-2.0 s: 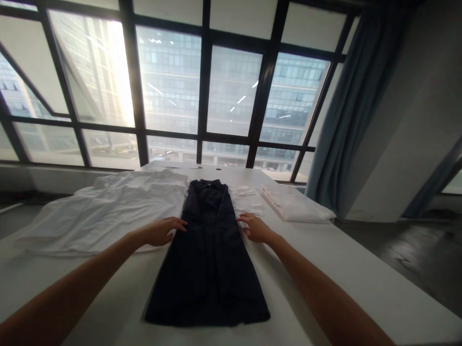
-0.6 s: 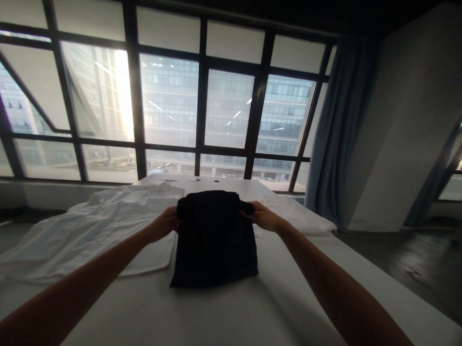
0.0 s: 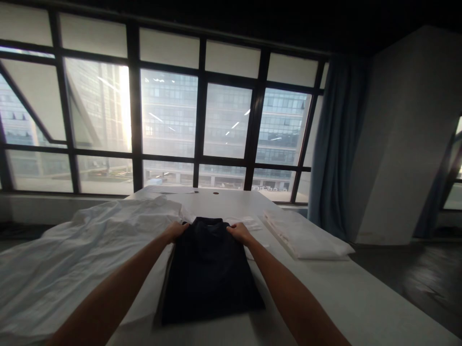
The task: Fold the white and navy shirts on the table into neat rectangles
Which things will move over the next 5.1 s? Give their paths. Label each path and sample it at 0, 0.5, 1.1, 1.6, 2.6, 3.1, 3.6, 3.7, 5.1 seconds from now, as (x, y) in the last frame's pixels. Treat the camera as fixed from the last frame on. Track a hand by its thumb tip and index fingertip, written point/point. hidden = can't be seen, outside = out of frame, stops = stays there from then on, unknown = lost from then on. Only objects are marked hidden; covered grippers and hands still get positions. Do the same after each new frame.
left hand: (192, 225)/(186, 233) (191, 219)/(186, 219) (203, 299)/(204, 275) (196, 297)/(199, 273) (208, 314)/(217, 288) (194, 300)/(200, 276) (207, 332)/(217, 312) (207, 332)/(217, 311) (190, 257)/(195, 253)
right hand: (227, 230)/(228, 233) (230, 226)/(232, 222) (226, 274)/(226, 253) (228, 277)/(232, 257) (221, 284)/(224, 264) (231, 276)/(239, 251) (254, 273)/(269, 268) (253, 275)/(265, 269) unknown

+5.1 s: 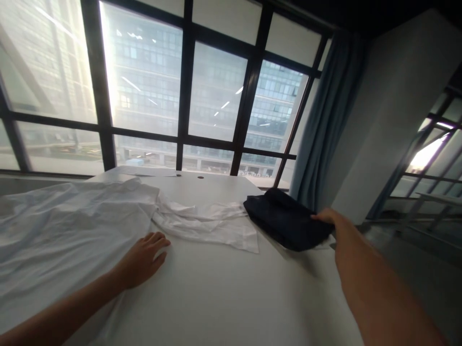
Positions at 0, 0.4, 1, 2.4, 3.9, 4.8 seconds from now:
navy shirt: hidden (285, 221) (296, 232) stops
white button-up shirt: (61, 240) (61, 240) (61, 240) (99, 237) (180, 280) (188, 283)
left hand: (163, 253)/(170, 248) (164, 253)/(170, 247) (152, 253)/(146, 243) unknown

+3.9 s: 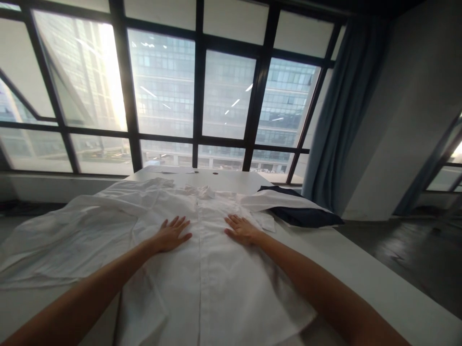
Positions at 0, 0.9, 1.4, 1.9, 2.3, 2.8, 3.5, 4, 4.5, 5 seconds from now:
white button-up shirt: (202, 258) (208, 259) (208, 258) (210, 261) (211, 259) (210, 264) stops
left hand: (191, 234)/(190, 222) (202, 204)/(200, 208) (203, 206)/(201, 211) (201, 207)/(200, 211) (203, 204)/(203, 209) (204, 203)/(205, 209) (205, 204)/(205, 210) (207, 204)/(207, 211) (204, 205)/(205, 212) (204, 205)/(204, 207)
right hand: (224, 230)/(225, 219) (207, 204)/(209, 207) (201, 206)/(206, 210) (203, 212)/(205, 211) (207, 202)/(207, 205) (207, 205)/(208, 206) (208, 206)/(209, 207) (207, 206)/(207, 208) stops

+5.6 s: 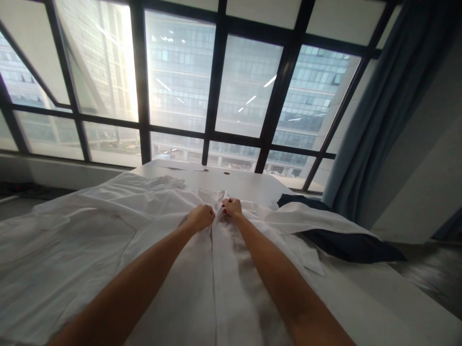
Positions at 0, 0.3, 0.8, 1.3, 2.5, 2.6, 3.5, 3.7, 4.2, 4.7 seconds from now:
left hand: (212, 213)/(212, 216) (213, 202)/(217, 196) (213, 200)/(213, 202) (213, 205)/(211, 211) (212, 206)/(216, 207) (213, 206)/(216, 208) (214, 205)/(217, 204) (215, 206)/(216, 205) (216, 206)/(217, 205) (216, 206)/(220, 205)
right hand: (223, 200)/(222, 205) (223, 202)/(224, 200) (218, 201)/(216, 202) (217, 204)/(215, 206) (218, 208)/(217, 212) (218, 208)/(216, 212) (216, 208)/(216, 211) (214, 208)/(216, 211) (217, 209)/(218, 211) (218, 205)/(218, 207)

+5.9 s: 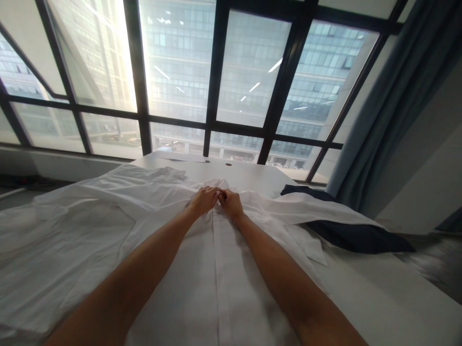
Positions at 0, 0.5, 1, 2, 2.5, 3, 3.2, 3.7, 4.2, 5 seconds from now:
white button-up shirt: (217, 266) (217, 266) (217, 265) (216, 263) (215, 245) (216, 248) (215, 251) (217, 247) (218, 259) (215, 261)
left hand: (218, 194)/(222, 193) (216, 196)/(217, 195) (212, 192)/(213, 193) (202, 194)/(213, 189) (203, 180)/(204, 180) (209, 181)/(213, 172) (203, 197)/(199, 190) (202, 197)/(198, 190) (196, 237)/(193, 232) (98, 222)/(87, 230)
right hand: (220, 194)/(218, 193) (220, 195)/(219, 196) (217, 197)/(212, 193) (228, 201)/(224, 186) (228, 184)/(231, 180) (230, 183)/(234, 173) (225, 199)/(230, 195) (227, 197)/(237, 193) (235, 233)/(239, 222) (268, 247)/(270, 236)

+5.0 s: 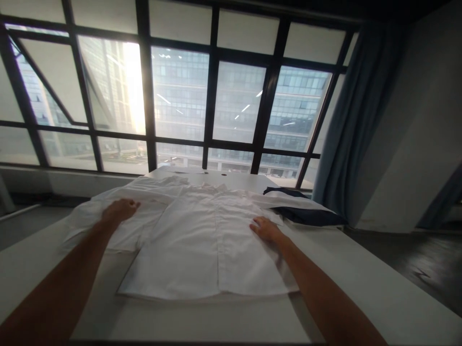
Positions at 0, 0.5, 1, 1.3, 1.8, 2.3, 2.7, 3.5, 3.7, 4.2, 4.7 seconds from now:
left hand: (143, 207)/(135, 213) (109, 202)/(103, 202) unknown
right hand: (251, 225)/(254, 220) (251, 225)/(253, 220) (251, 225)/(253, 220) (251, 225)/(253, 220) (225, 236)/(222, 218) (234, 225)/(229, 228) (235, 233)/(231, 228) (221, 228)/(227, 228) (225, 227)/(227, 221) (226, 235)/(225, 236) (232, 231)/(228, 225)

